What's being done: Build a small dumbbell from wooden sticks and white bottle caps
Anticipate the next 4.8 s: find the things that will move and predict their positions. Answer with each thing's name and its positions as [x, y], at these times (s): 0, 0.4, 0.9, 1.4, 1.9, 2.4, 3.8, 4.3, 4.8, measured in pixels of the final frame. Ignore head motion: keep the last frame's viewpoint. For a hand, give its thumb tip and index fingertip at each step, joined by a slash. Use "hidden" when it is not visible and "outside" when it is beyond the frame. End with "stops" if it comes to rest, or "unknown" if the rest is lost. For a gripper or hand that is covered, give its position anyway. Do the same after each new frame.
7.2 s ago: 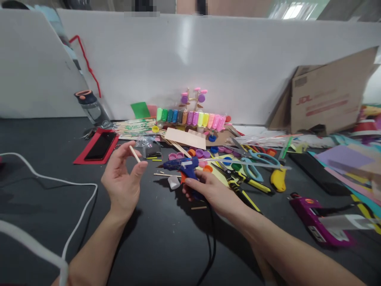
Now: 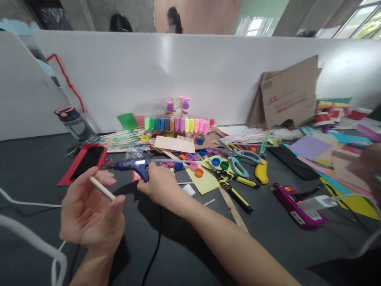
blue hot glue gun: [138, 166] [186, 154] [209, 165] [210, 176] [212, 181] stops
short wooden stick: [102, 188] [123, 179] [162, 180] [166, 182] [170, 186] stops
left hand: [129, 190]/[92, 169] [141, 180]/[119, 162] [171, 187]/[163, 167] [175, 190]/[168, 167] [177, 197]/[170, 170] stops
right hand: [139, 181]/[148, 174] [187, 169]/[191, 167] [207, 178]/[208, 182] [217, 186]/[203, 193] [224, 188]/[203, 202] [226, 191]/[205, 207] [224, 190]/[206, 205] [222, 189]/[208, 206] [220, 188]/[208, 207]

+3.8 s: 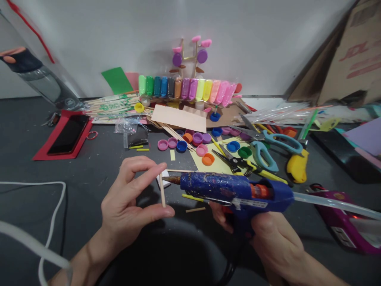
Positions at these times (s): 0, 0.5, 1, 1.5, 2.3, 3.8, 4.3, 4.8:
blue hot glue gun: [240, 196] [240, 195] [239, 196] [237, 197] [235, 199] [234, 202] stops
short wooden stick: [162, 190] [163, 190] [161, 190] [160, 188] [157, 185] [152, 186] stops
left hand: [172, 205]/[164, 165] [172, 204]/[164, 165] [172, 204]/[162, 164] [171, 202]/[159, 163] [169, 200]/[157, 162] [166, 206]/[151, 162] [165, 202]/[150, 162] [164, 206]/[149, 162]
right hand: [263, 213]/[219, 221] [259, 211]/[221, 223] [255, 210]/[221, 224] [253, 213]/[221, 224] [256, 216]/[225, 231] [247, 216]/[225, 234] [249, 217]/[228, 237] [250, 215]/[224, 235]

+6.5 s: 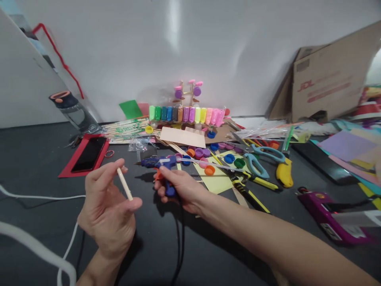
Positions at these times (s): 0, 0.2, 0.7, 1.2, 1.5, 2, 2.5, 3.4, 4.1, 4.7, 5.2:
blue hot glue gun: [165, 165] [147, 171] [140, 176] stops
short wooden stick: [124, 184] [125, 186] [159, 190] [184, 202] [193, 208] [196, 208] [196, 208] [195, 208] [197, 210] [193, 206] [192, 205]
short wooden stick: [202, 214] [202, 214] [202, 214] [201, 217] [199, 199] [201, 206] [199, 206] [198, 206] [200, 208] [196, 205] [194, 204]
left hand: [140, 188]/[119, 163] [140, 190]/[117, 165] [174, 202]/[157, 169] [195, 218]/[187, 182] [202, 220]/[198, 187] [203, 218]/[196, 189] [204, 219]/[196, 189] [203, 219]/[194, 191] [206, 220]/[196, 192] [202, 215]/[194, 189] [203, 213]/[191, 197]
right hand: [158, 166]/[157, 179] [138, 174]/[140, 183] [193, 190]/[195, 198] [207, 216]/[208, 222] [200, 207]/[206, 211] [195, 210]/[204, 208] [195, 211]/[203, 208] [195, 209]/[204, 208] [198, 206]/[206, 211] [199, 206]/[198, 217] [195, 211]/[196, 213]

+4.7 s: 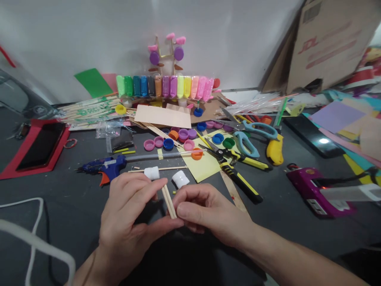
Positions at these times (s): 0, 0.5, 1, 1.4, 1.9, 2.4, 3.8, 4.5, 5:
blue hot glue gun: [110, 167] [110, 167] [110, 167] [110, 167] [110, 167] [110, 167] [110, 167] [110, 167] [102, 166]
short wooden stick: [168, 203] [166, 202] [162, 204] [167, 203] [167, 199] [170, 207] [175, 215] [181, 223] [82, 248]
short wooden stick: [171, 201] [169, 200] [166, 204] [167, 201] [167, 196] [170, 204] [178, 215] [183, 224] hidden
left hand: [179, 212]/[168, 181] [181, 210]/[165, 192] [171, 218]/[171, 183] [151, 196]/[186, 202] [159, 189]/[186, 193] [162, 194]/[194, 202] [183, 243]/[184, 194] [194, 243]/[183, 199] unknown
right hand: [170, 207]/[174, 215] [165, 214]/[172, 210] [186, 189]/[190, 196] [178, 205]/[175, 192] [180, 201]/[175, 195] [181, 202]/[177, 200] [195, 189]/[189, 184] [181, 185]/[179, 187] [108, 191]/[111, 195]

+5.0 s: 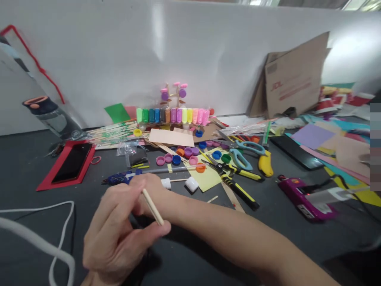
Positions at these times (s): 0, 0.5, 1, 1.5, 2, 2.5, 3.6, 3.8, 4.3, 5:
blue hot glue gun: [124, 178] [151, 139] [212, 147] [216, 168] [217, 163] hidden [216, 177] stops
short wooden stick: [152, 207] [160, 197] [166, 190] [169, 185] stops
short wooden stick: [154, 206] [163, 196] [168, 189] [170, 184] stops
right hand: [130, 199]/[134, 202] [156, 157]/[159, 151] [214, 163]/[215, 160] [218, 175]/[214, 180] [212, 178]/[211, 178] unknown

